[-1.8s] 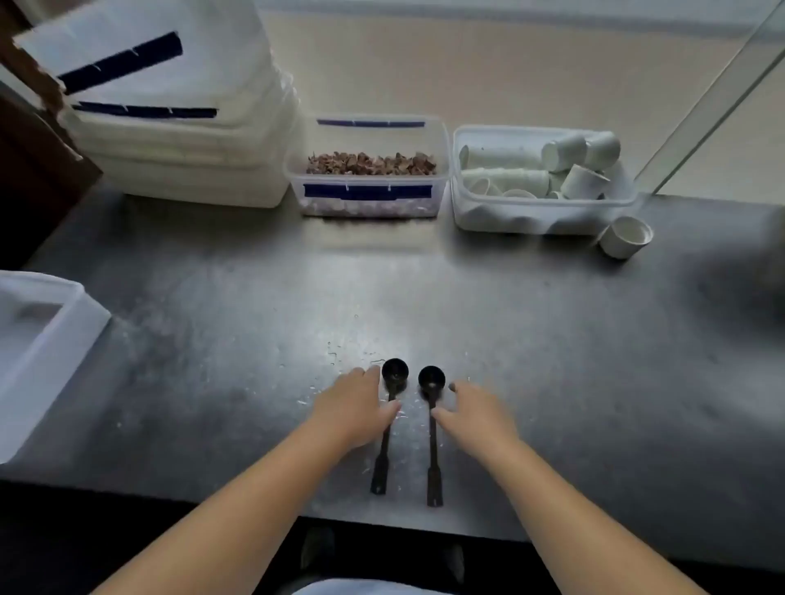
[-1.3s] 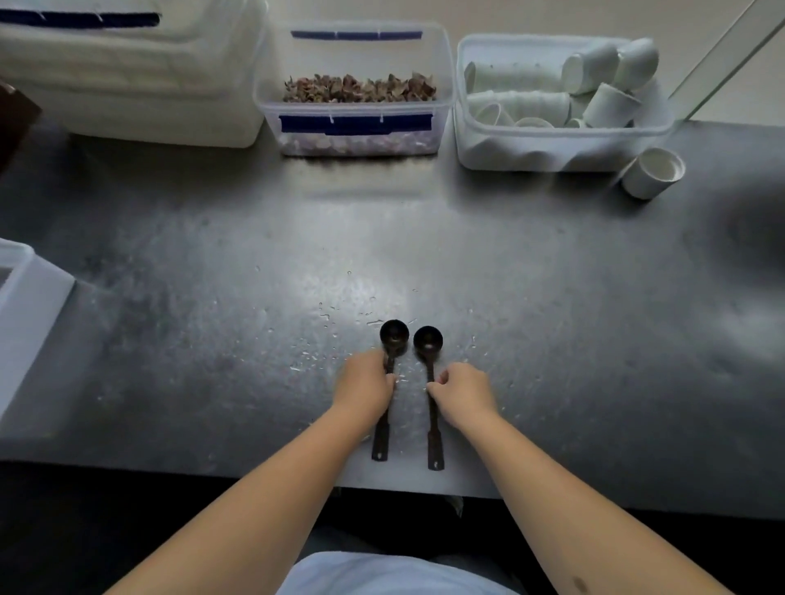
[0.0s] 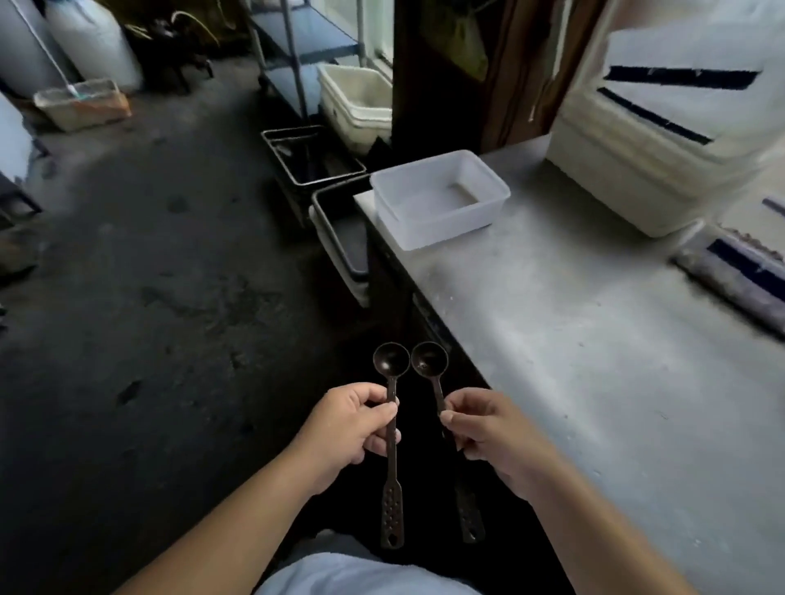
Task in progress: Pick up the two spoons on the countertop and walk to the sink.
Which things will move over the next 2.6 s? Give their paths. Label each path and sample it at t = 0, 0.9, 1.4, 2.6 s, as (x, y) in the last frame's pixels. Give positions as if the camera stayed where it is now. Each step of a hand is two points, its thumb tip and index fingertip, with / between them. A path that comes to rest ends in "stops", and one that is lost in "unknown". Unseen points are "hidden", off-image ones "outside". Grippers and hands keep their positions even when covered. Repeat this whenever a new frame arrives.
dark long-handled measuring spoon: (391, 444) outside outside outside
dark long-handled measuring spoon: (449, 442) (31, 285) outside outside
left hand: (397, 406)/(404, 409) outside outside outside
right hand: (439, 415)/(444, 422) (6, 282)/outside outside outside

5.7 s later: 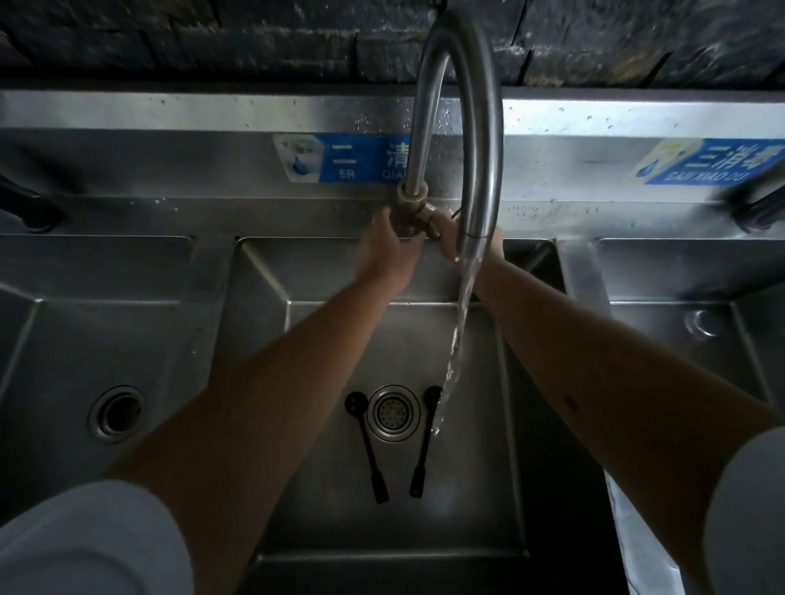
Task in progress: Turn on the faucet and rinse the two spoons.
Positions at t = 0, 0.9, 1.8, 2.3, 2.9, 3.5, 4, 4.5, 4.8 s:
dark long-handled measuring spoon: (426, 444) (421, 447) (433, 427) (427, 375) (426, 358) (441, 439) (432, 326) (439, 395) (450, 458)
left hand: (424, 237)/(400, 216) (417, 449)/(427, 444) (429, 365)/(428, 377) (425, 338)/(441, 346) (428, 325)/(439, 326) (439, 400)/(443, 410) (429, 302)/(439, 302) (434, 361)/(448, 362) (448, 421)/(453, 419)
right hand: (437, 212)/(441, 235) (418, 436)/(421, 440) (428, 400)/(414, 407) (421, 353)/(405, 352) (419, 345)/(405, 341) (432, 430)/(419, 437) (427, 322)/(413, 322) (434, 390)/(418, 385) (440, 443)/(428, 452)

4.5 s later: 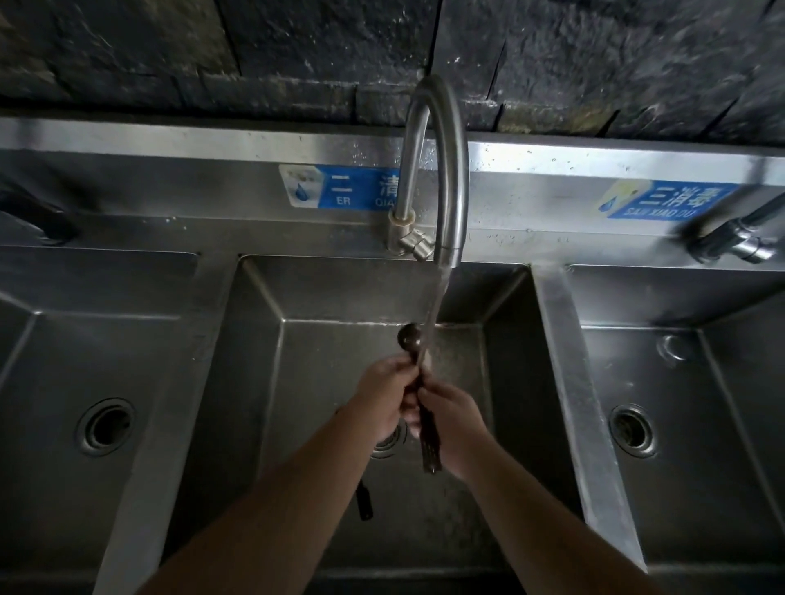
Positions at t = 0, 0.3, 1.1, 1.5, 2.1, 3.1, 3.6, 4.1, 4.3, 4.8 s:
dark long-handled measuring spoon: (357, 478) (357, 478) (357, 478) (357, 478) (357, 478) (357, 478) (357, 478) (358, 458) (361, 463) (414, 447)
dark long-handled measuring spoon: (422, 400) (432, 461) (594, 479) (752, 492) (650, 505) (637, 485) stops
left hand: (419, 371)/(432, 371) (431, 428)/(436, 426) (581, 480)/(581, 468) (732, 476)/(743, 477) (653, 499)/(648, 495) (658, 412)/(647, 393) (396, 419)/(392, 405) (354, 438)/(349, 441) (359, 438)/(356, 445) (411, 399)/(415, 397)
right hand: (418, 397)/(403, 393) (423, 448)/(411, 456) (582, 510)/(577, 483) (738, 500)/(741, 492) (661, 502)/(648, 498) (669, 408)/(657, 393) (405, 426)/(400, 433) (354, 447)/(355, 453) (357, 449)/(359, 452) (406, 443)/(393, 434)

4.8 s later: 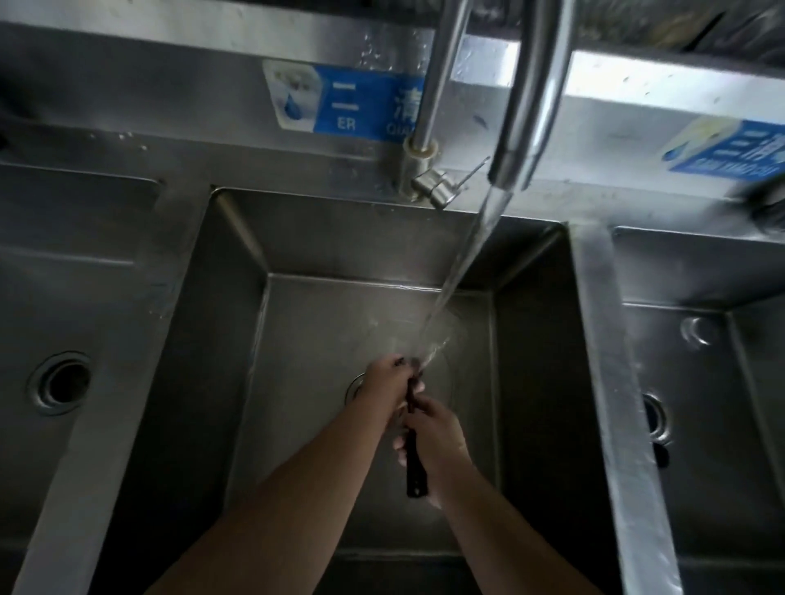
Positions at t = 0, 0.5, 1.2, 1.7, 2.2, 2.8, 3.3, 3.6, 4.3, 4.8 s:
dark long-handled measuring spoon: (413, 427) (416, 411) (419, 352) (413, 275) (421, 419) (426, 370) (431, 266) (439, 368) (437, 432) (477, 495)
left hand: (413, 372)/(418, 371) (410, 357)/(421, 359) (421, 330)/(440, 337) (412, 262)/(427, 250) (418, 393)/(434, 397) (428, 337)/(444, 337) (423, 243)/(443, 231) (433, 322)/(439, 328) (446, 393)/(443, 392) (481, 444)/(487, 445)
right hand: (406, 423)/(391, 412) (415, 420)/(397, 397) (416, 348)/(405, 330) (411, 269)/(398, 267) (413, 416)/(403, 404) (428, 360)/(405, 352) (421, 260)/(411, 256) (434, 366)/(413, 358) (423, 419)/(421, 408) (473, 477)/(466, 455)

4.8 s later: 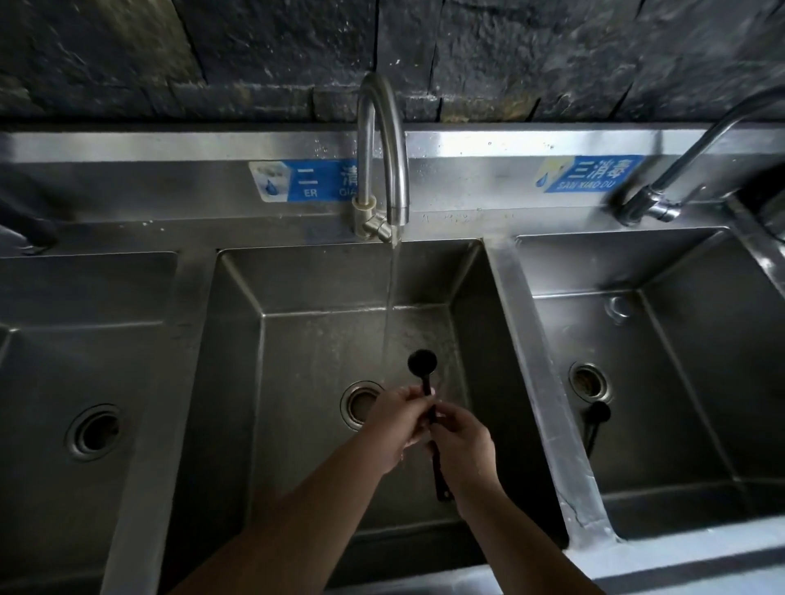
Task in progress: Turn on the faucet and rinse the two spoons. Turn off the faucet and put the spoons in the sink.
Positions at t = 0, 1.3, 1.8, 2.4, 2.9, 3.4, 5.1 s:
dark long-handled measuring spoon: (433, 426) (607, 433) (582, 438) (577, 435) (587, 423) stops
left hand: (435, 397)/(440, 397) (624, 428)/(608, 420) (584, 431)/(579, 426) (576, 428)/(569, 424) (607, 361)/(598, 339) (419, 337)/(413, 314) (382, 249)/(373, 190)
right hand: (432, 419)/(423, 402) (611, 428)/(598, 429) (586, 430)/(580, 436) (582, 432)/(576, 439) (604, 364)/(597, 361) (425, 337)/(413, 327) (376, 240)/(394, 190)

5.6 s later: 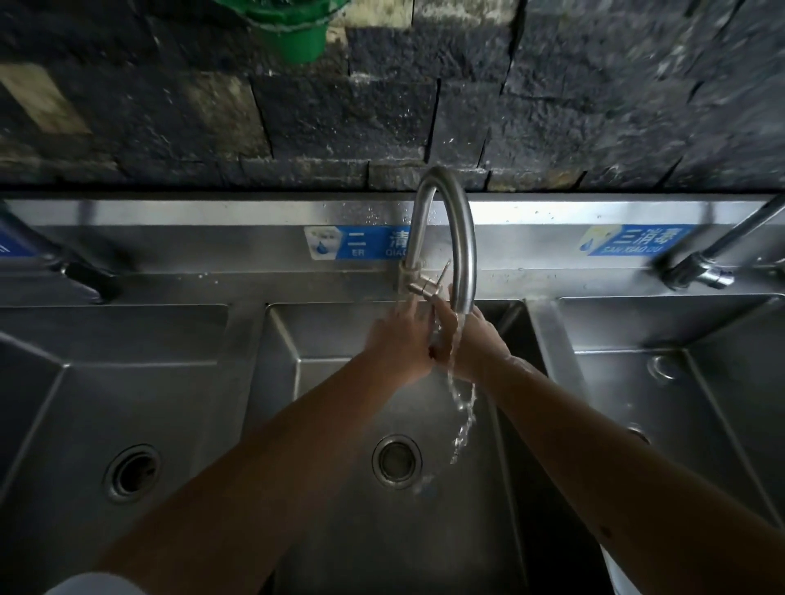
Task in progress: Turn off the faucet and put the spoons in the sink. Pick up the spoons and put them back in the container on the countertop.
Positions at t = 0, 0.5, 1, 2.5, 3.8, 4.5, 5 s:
dark long-handled measuring spoon: (636, 499) (636, 499) (636, 499) (636, 499) (650, 485) outside outside
dark long-handled measuring spoon: (659, 512) (659, 512) (659, 512) (659, 512) (670, 495) outside outside
left hand: (428, 350)/(435, 300) (456, 461)/(430, 386) outside/(469, 510) (696, 505)/(687, 476) (647, 467)/(639, 476) (780, 549)/(774, 559) outside
right hand: (432, 344)/(433, 291) (459, 481)/(465, 397) outside/(528, 508) (717, 508)/(698, 497) (667, 471)/(680, 488) outside outside

